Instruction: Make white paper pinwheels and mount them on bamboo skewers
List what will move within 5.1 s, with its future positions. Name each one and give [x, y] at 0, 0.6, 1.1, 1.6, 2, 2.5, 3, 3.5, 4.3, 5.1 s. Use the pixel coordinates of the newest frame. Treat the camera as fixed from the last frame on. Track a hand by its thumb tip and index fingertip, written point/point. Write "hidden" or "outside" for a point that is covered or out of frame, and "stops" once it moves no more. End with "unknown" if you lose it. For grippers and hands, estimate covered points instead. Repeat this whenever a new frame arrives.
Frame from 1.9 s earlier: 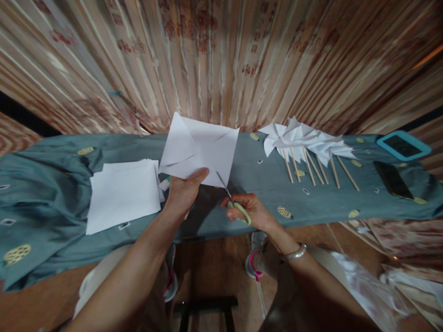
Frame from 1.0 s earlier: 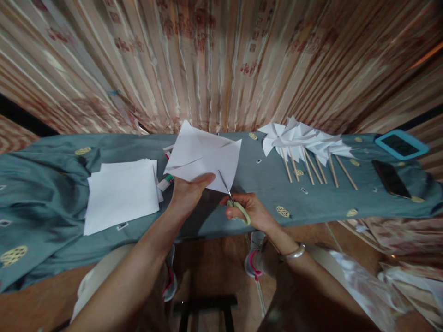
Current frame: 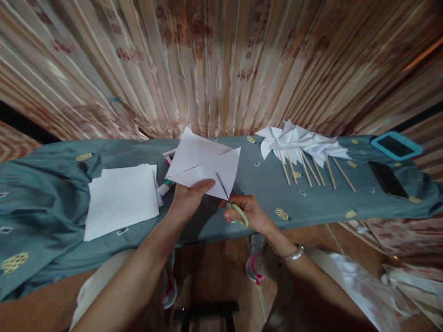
white paper square with diagonal cuts: [205, 164] [207, 165] [207, 165] [208, 166] [208, 167] [208, 167] [208, 166] [209, 168] [199, 163] [221, 184]
green-handled scissors: [230, 203] [231, 203] [231, 203] [231, 202] [231, 202] [231, 201] [230, 202] [231, 201] [232, 204] [266, 180]
left hand: [216, 180]/[207, 172] [219, 184]/[212, 180] [218, 184]/[211, 178] [219, 185]/[213, 179] [219, 185]/[212, 178] [220, 186]/[212, 178] [219, 185]/[213, 179] [221, 185]/[212, 179] [211, 178]/[203, 173] [228, 197]/[220, 185]
right hand: [221, 218]/[221, 212] [222, 219]/[222, 213] [221, 218]/[222, 213] [221, 219]/[222, 212] [221, 217]/[223, 212] [221, 217]/[223, 210] [220, 216]/[224, 212] [220, 215]/[224, 213] [225, 224]/[224, 210] [267, 190]/[271, 173]

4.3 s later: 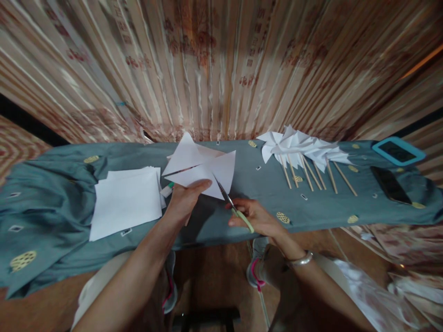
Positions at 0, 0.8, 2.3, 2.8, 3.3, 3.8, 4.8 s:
white paper square with diagonal cuts: [202, 166] [223, 187] stops
green-handled scissors: [234, 207] [267, 184] [261, 180] stops
green and white glue stick: [170, 188] [170, 188] [183, 176] [239, 201] [271, 173] [236, 174] [227, 177]
white glue stick cap: [165, 192] [165, 192] [173, 188] [230, 215] [229, 215] hidden hidden
left hand: [214, 181]/[206, 176] [230, 200]/[222, 188] [183, 188]/[185, 180] [237, 211]/[237, 219] [238, 218]/[237, 225] [227, 220]/[230, 214] [232, 222]/[232, 214]
right hand: [226, 226]/[226, 212] [268, 194]/[272, 177] [247, 191]/[245, 184] [239, 193]/[231, 196] [277, 166]/[272, 173] [235, 179]/[242, 169] [228, 184]/[229, 171]

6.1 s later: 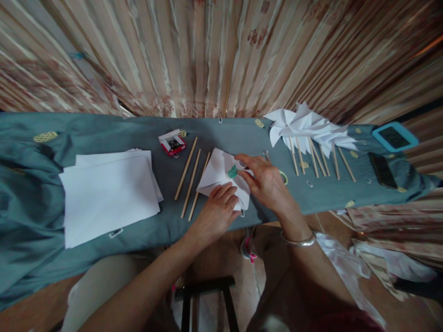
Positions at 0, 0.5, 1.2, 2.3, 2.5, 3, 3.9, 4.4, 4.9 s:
white paper square with diagonal cuts: [224, 178] [224, 178] [224, 178] [224, 178] [224, 178] [224, 178] [224, 178] [224, 178] [226, 187]
green and white glue stick: [235, 171] [235, 169] [241, 165] [244, 173] [244, 173] [239, 178] [173, 171] stops
white glue stick cap: hidden hidden hidden [221, 183] [222, 182] [221, 182] [155, 179] [158, 176] [158, 176]
left hand: [240, 213]/[239, 204] [240, 213]/[239, 204] [240, 213]/[239, 204] [229, 190]/[226, 178] [228, 190]/[225, 178] [224, 189]/[224, 178] [159, 181]/[159, 172] [224, 208]/[232, 196] [228, 213]/[235, 204]
right hand: [241, 170]/[232, 159] [237, 170]/[236, 159] [242, 161]/[248, 162] [254, 168]/[250, 166] [253, 169]/[250, 166] [246, 175]/[245, 173] [251, 188]/[246, 180] [249, 203]/[241, 190] [247, 208]/[243, 209]

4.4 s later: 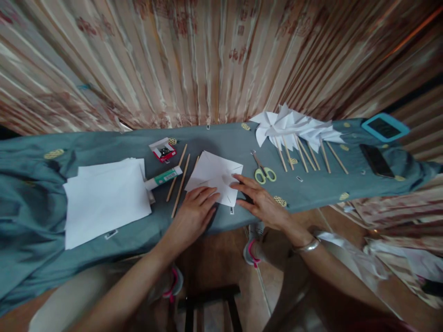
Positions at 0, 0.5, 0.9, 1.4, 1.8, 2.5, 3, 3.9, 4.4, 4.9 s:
white paper square with diagonal cuts: [215, 178] [214, 187] [211, 187] [210, 186] [210, 186] [210, 184] [210, 184] [214, 188] [216, 201] [218, 201]
bamboo skewer: [194, 168] [194, 168] [194, 168] [194, 168] [194, 168] [194, 168] [194, 168] [194, 168] [194, 168] [204, 170]
left hand: [212, 206]/[220, 195] [216, 211]/[224, 202] [215, 214]/[222, 206] [214, 213]/[222, 206] [215, 213]/[221, 208] [214, 210]/[221, 195] [214, 206]/[220, 193] [200, 200]/[204, 181] [202, 192]/[206, 174] [207, 185]/[211, 174]
right hand: [238, 201]/[229, 189] [234, 205]/[231, 207] [228, 194]/[224, 192] [225, 192]/[225, 189] [224, 192]/[225, 189] [224, 191]/[224, 190] [224, 192]/[223, 190] [233, 177]/[230, 169] [241, 191]/[240, 197] [234, 189]/[226, 186]

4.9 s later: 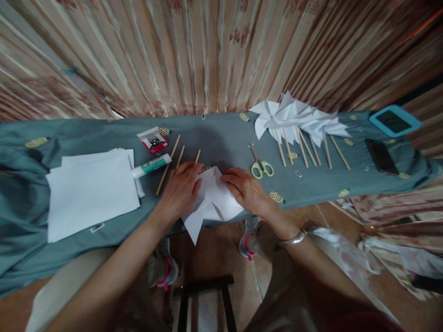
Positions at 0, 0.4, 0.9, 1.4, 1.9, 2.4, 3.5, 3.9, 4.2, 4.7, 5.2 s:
white paper square with diagonal cuts: [211, 196] [208, 198] [209, 199] [215, 187] [225, 187] [226, 186] [220, 184] stops
bamboo skewer: [195, 163] [178, 169] [174, 180] stops
left hand: [199, 179]/[204, 168] [183, 180]/[188, 170] [182, 184]/[189, 168] [188, 178]/[196, 162] [206, 181]/[214, 170] [209, 182]/[217, 172] [203, 180]/[212, 173] [203, 182]/[213, 176] [207, 185]/[216, 178] [225, 202]/[227, 183] [227, 203]/[228, 182]
right hand: [228, 184]/[220, 181] [227, 179]/[223, 167] [219, 184]/[219, 172] [235, 174]/[238, 176] [250, 204]/[246, 184] [241, 212]/[233, 205] [232, 193]/[231, 188] stops

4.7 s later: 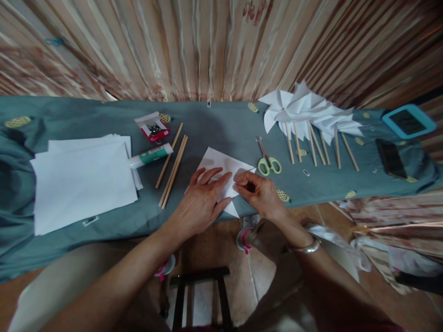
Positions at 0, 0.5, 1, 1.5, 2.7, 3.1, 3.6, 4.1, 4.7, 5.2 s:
left hand: [229, 199]/[232, 178] [232, 200]/[233, 178] [231, 197]/[230, 178] [230, 194]/[230, 178] [214, 195]/[203, 157] [212, 171]/[200, 139] [213, 166]/[211, 143] [214, 180]/[222, 160] [211, 180]/[220, 162] [209, 180]/[217, 160]
right hand: [236, 187]/[235, 183] [236, 187]/[235, 184] [236, 187]/[235, 184] [236, 186]/[235, 183] [240, 167]/[236, 162] [241, 192]/[234, 182] [244, 194]/[237, 183] [241, 195]/[234, 189] [238, 182]/[229, 181] [232, 179]/[229, 170]

